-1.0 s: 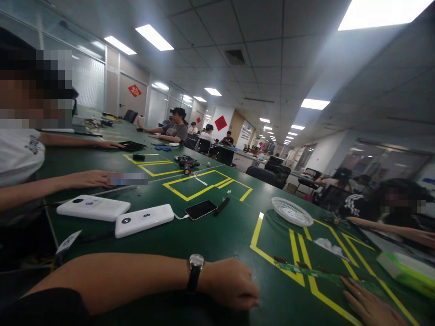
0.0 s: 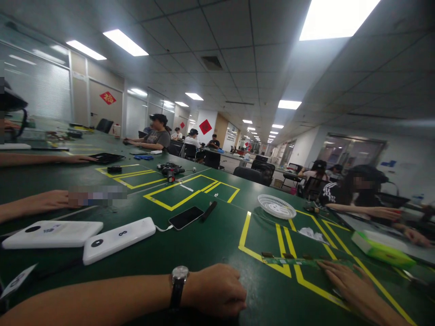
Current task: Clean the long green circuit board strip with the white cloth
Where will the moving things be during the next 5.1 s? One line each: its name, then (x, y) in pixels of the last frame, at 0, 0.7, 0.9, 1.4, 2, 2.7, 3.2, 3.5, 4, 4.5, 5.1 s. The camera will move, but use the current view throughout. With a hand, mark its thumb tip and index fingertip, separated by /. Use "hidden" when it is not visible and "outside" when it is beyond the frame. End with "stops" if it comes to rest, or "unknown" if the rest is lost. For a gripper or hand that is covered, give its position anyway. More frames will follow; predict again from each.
long green circuit board strip: (292, 269) (253, 282) (258, 282) (255, 290) (252, 302) stops
white flat ribbon strip with blue tip: (338, 294) (338, 294) (338, 294) (308, 277) (362, 315) outside outside outside outside outside outside
left hand: (240, 310)/(231, 304) (258, 291)/(265, 260) (263, 302)/(270, 265) (261, 291)/(265, 261) (260, 288)/(263, 261) unknown

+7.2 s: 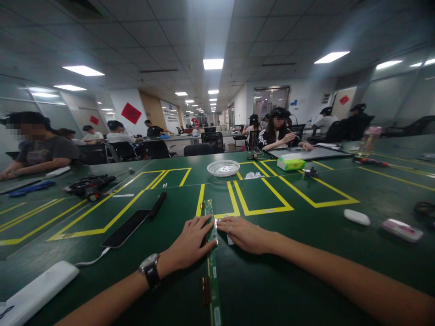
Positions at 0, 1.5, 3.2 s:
long green circuit board strip: (211, 256) (207, 250) (247, 196)
white flat ribbon strip with blue tip: (229, 236) (228, 234) (277, 211)
left hand: (216, 242)/(217, 222) (211, 242)/(216, 219) (199, 209)/(207, 206)
right hand: (231, 236)/(215, 229) (230, 233)/(218, 227) (272, 197)/(266, 194)

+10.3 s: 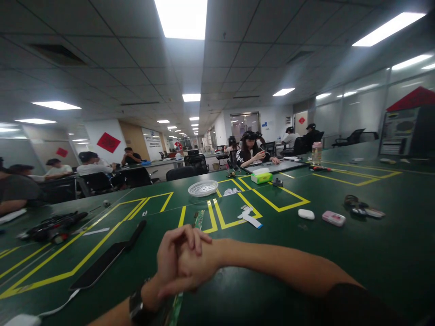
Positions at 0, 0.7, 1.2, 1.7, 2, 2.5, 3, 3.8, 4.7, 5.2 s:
long green circuit board strip: (186, 268) (189, 258) (189, 263) stops
black pen-shaped tool: (135, 235) (135, 235) (135, 235) (142, 225) (174, 228) (171, 228) (186, 230) (184, 224) (162, 225) (162, 225)
left hand: (185, 226)/(191, 247) (196, 233)/(205, 230) (193, 228)/(199, 223) (144, 233)/(148, 225) (162, 232)/(170, 227) (166, 228)/(165, 235) (181, 228)/(178, 239) (178, 227)/(180, 226) (190, 228)/(191, 231) (190, 228)/(190, 231)

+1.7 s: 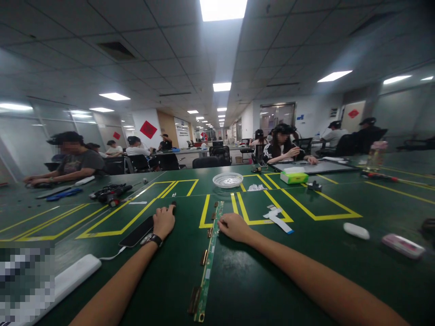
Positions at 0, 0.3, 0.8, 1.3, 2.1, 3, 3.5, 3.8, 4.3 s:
black pen-shaped tool: (172, 206) (198, 215) (196, 214) (210, 219) (209, 214) (189, 210) stops
left hand: (173, 213)/(176, 207) (188, 216)/(195, 213) (191, 213)/(190, 219) (206, 216)/(201, 226) (203, 215)/(204, 214) (214, 218)/(214, 221) stops
right hand: (220, 223)/(224, 229) (219, 222)/(224, 229) (220, 222)/(222, 228) (219, 222)/(217, 213) (223, 218)/(222, 215) (221, 220)/(218, 217) (223, 219)/(220, 220) (222, 220)/(219, 219) (223, 221)/(218, 216)

